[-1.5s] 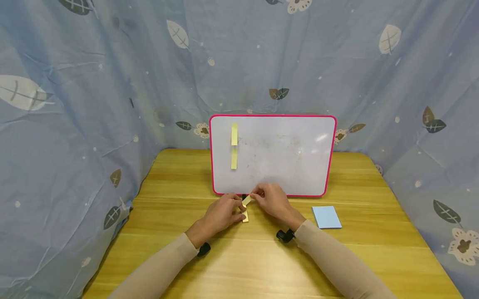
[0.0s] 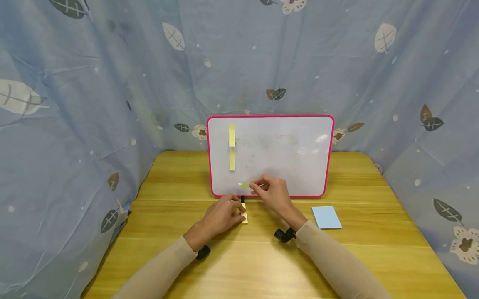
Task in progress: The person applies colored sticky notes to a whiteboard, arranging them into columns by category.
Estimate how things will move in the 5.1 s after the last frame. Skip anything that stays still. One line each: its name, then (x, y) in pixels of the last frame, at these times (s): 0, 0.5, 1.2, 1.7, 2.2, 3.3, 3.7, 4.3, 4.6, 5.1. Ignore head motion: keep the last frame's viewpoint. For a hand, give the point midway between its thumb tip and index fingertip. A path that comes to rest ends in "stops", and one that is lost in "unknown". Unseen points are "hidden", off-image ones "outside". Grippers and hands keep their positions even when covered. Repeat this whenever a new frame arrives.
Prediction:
yellow sticky note strip: (245, 185) (244, 179) (240, 179) (235, 181) stops
left hand: (242, 216) (234, 193) (219, 167) (221, 161) (221, 158) (222, 159) (224, 161) (226, 158) stops
right hand: (248, 186) (248, 185) (239, 188) (233, 190) (230, 189) stops

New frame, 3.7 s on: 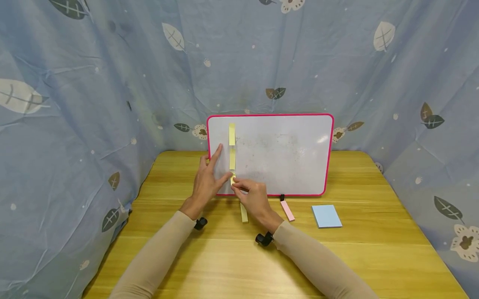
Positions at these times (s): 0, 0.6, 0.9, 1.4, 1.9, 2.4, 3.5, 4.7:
left hand: (224, 160) (226, 157) (226, 157) (226, 156) (226, 160) (225, 165) (257, 195) (275, 214)
right hand: (230, 187) (229, 188) (229, 187) (229, 189) (229, 190) (233, 192) (277, 199) (281, 219)

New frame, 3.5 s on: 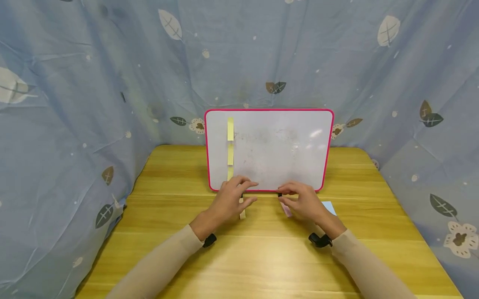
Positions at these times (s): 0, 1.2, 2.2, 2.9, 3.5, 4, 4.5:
pink sticky note strip: hidden hidden hidden (261, 209) (263, 204) (265, 200) (267, 194)
narrow pink sticky note pad: (286, 208) (280, 209) (264, 211) stops
left hand: (255, 192) (274, 210) (258, 212) stops
right hand: (276, 196) (279, 216) (262, 219) (261, 214) (262, 207) (265, 199) (267, 192)

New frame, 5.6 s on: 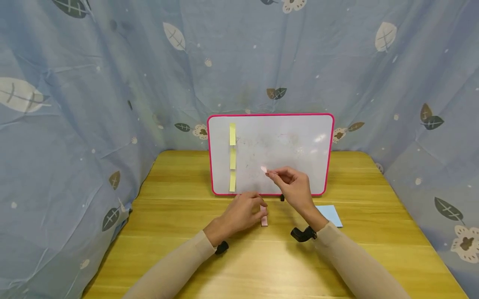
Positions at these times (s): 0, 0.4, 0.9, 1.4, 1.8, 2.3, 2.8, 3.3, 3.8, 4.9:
pink sticky note strip: (265, 170) (264, 161) (260, 154) (257, 143) (257, 139) (256, 134) stops
left hand: (265, 211) (259, 190) (246, 160) (239, 133) (243, 123) (247, 118) (247, 119) (248, 118) (250, 118) (252, 122)
right hand: (268, 175) (267, 167) (261, 161) (258, 150) (257, 145) (256, 140) (253, 137) (252, 137) (252, 137) (251, 147)

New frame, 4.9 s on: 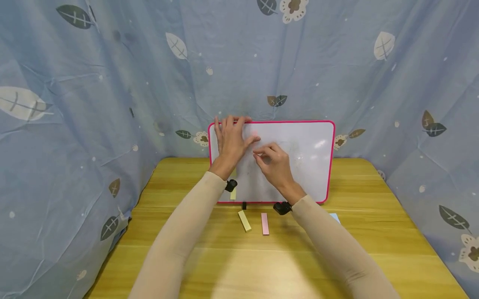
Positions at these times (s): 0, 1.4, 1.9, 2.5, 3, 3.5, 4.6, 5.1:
left hand: (253, 129) (261, 204) (259, 220) (259, 223) (258, 223) (258, 223) stops
right hand: (252, 154) (265, 212) (262, 228) (262, 231) (262, 231) (264, 227) (263, 224) (264, 219)

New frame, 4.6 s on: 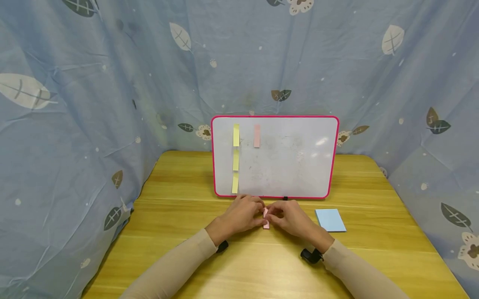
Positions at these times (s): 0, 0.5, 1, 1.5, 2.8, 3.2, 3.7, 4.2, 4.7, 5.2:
pink sticky note strip: (266, 214) (267, 212) (268, 210) (269, 207) (270, 203) (272, 194) (269, 179) (266, 165) (261, 161) (258, 160)
left hand: (263, 220) (263, 219) (264, 217) (264, 216) (264, 222) (263, 223) (265, 218) (259, 181) (248, 137) (253, 127)
right hand: (265, 219) (266, 214) (269, 208) (271, 204) (273, 198) (275, 193) (272, 180) (269, 173) (261, 169) (257, 168)

